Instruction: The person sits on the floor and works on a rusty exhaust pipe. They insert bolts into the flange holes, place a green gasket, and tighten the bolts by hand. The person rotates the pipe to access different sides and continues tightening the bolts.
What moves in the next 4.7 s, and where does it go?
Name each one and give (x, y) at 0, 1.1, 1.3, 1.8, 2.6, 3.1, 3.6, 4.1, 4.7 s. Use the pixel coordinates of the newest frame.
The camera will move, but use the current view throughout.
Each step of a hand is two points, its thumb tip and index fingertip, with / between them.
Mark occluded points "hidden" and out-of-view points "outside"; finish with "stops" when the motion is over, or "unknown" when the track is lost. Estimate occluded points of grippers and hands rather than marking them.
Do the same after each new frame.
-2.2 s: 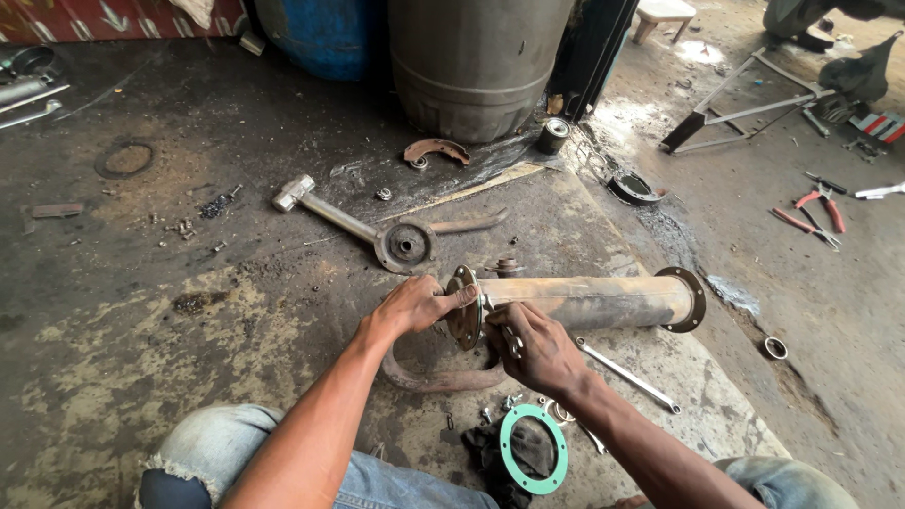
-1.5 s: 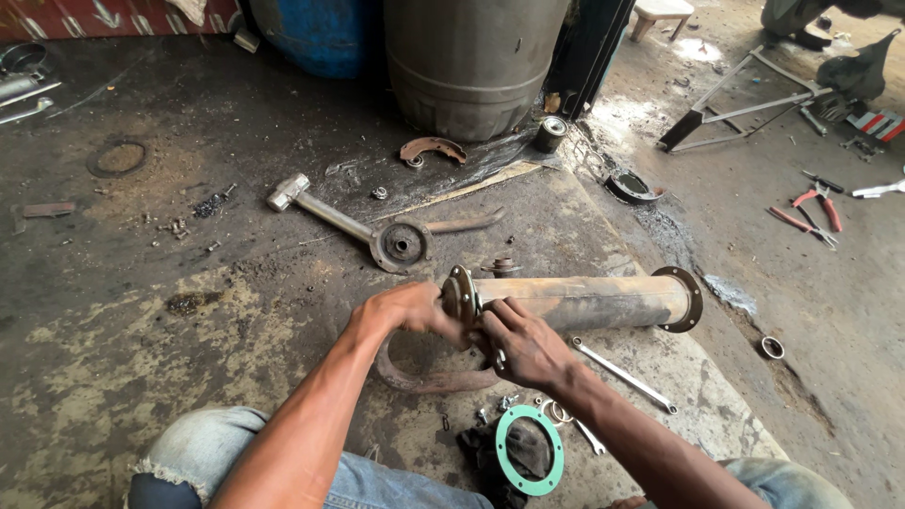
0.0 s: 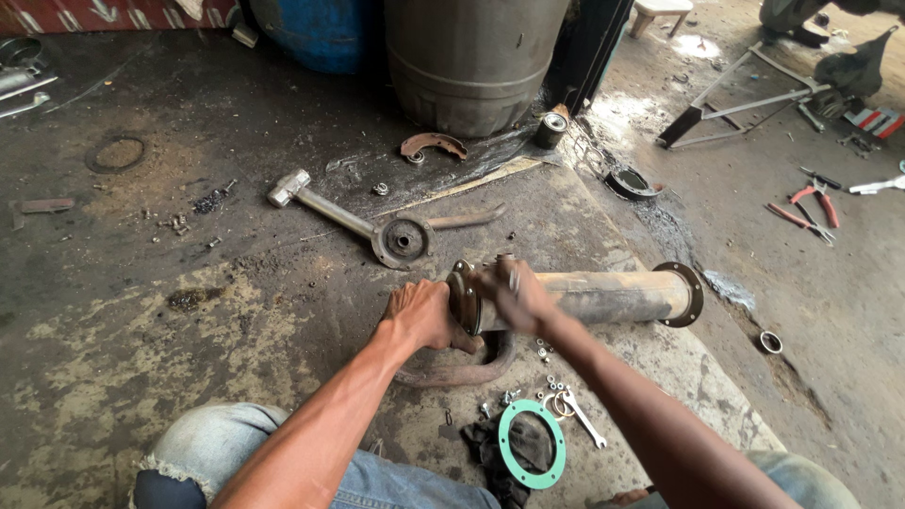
rusty exhaust pipe with muffler: (563, 300) (564, 297) (564, 296) (574, 291) (569, 293) (585, 290) (568, 292) (566, 292) (574, 293)
small steel wrench: (511, 280) (505, 320) (505, 316) (523, 268) (513, 321) (541, 278) (507, 330) (508, 331) (523, 324)
left hand: (477, 351)/(442, 313) (423, 322)/(428, 321) (422, 321)/(430, 320) (477, 346)/(441, 308) (426, 316)/(458, 242) (467, 342)/(450, 244) (430, 317)/(452, 245) (433, 325)/(455, 244) (483, 347)/(449, 246)
right hand: (473, 273)/(480, 298) (476, 298)/(485, 313) (474, 293)/(480, 306) (484, 257)/(497, 288) (479, 296)/(480, 313) (503, 267)/(515, 296) (474, 329)/(479, 323) (479, 302)/(490, 326) (490, 306)/(506, 318)

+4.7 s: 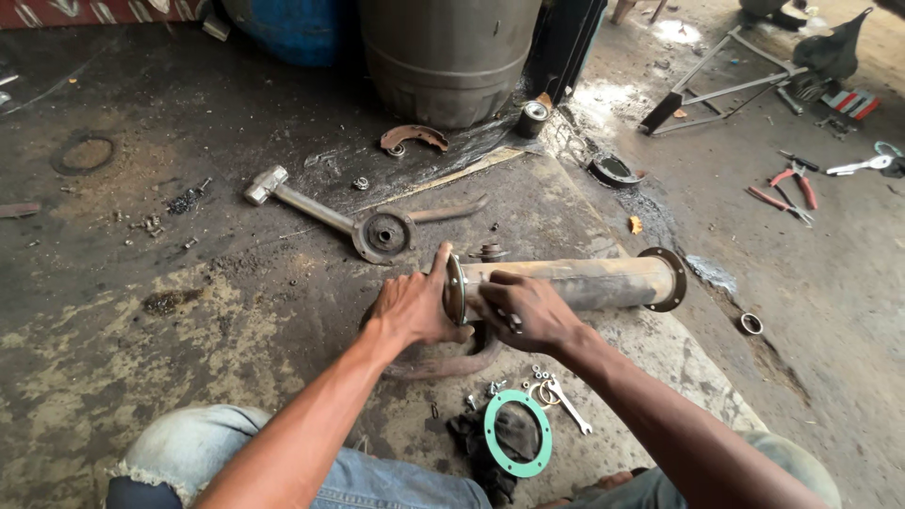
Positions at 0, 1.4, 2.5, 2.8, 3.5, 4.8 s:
rusty exhaust pipe with muffler: (559, 286) (542, 290) (534, 248) (491, 232) (451, 258) (442, 200)
small steel wrench: (508, 318) (566, 328) hidden hidden (495, 278) (576, 114)
left hand: (469, 342)/(433, 241) (432, 323)/(415, 303) (435, 171)/(417, 153) (539, 30)/(555, 8) (508, 91)/(444, 99) (497, 66)/(464, 74)
right hand: (474, 301)/(491, 313) (576, 333)/(584, 343) (543, 315)/(610, 223) (432, 308)/(520, 230) (503, 298)/(495, 302) (602, 95)/(600, 83)

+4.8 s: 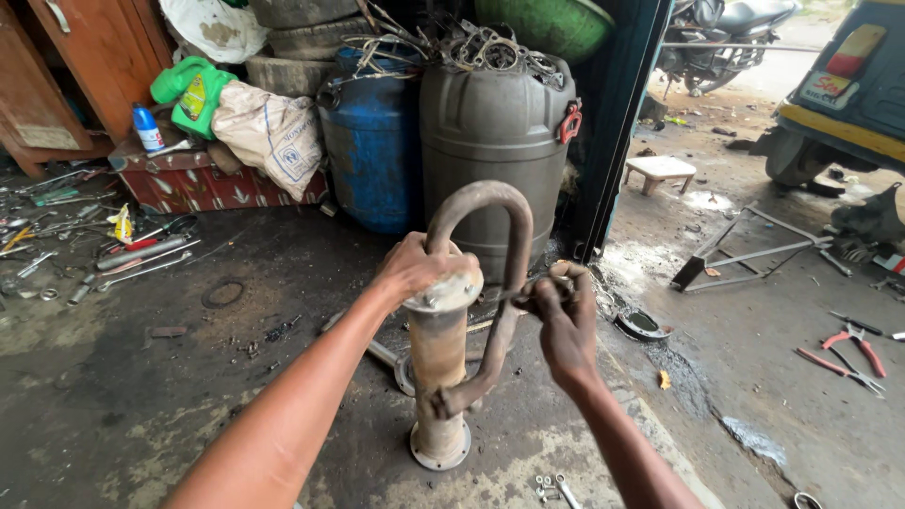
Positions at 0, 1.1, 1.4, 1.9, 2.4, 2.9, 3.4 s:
small steel wrench: (532, 294) (531, 200) (532, 207) (531, 256) (530, 298) (510, 314) (521, 279)
left hand: (472, 268)/(461, 267) (464, 265)/(456, 255) (466, 263)/(455, 251) (468, 270)/(457, 262) (478, 290)/(424, 255) (478, 279)/(435, 249) (475, 280)/(442, 259)
right hand: (547, 283)/(547, 275) (515, 210)/(525, 194) (524, 217)/(524, 191) (521, 251)/(506, 218) (540, 300)/(545, 291) (501, 316)/(514, 335) (526, 277)/(530, 264)

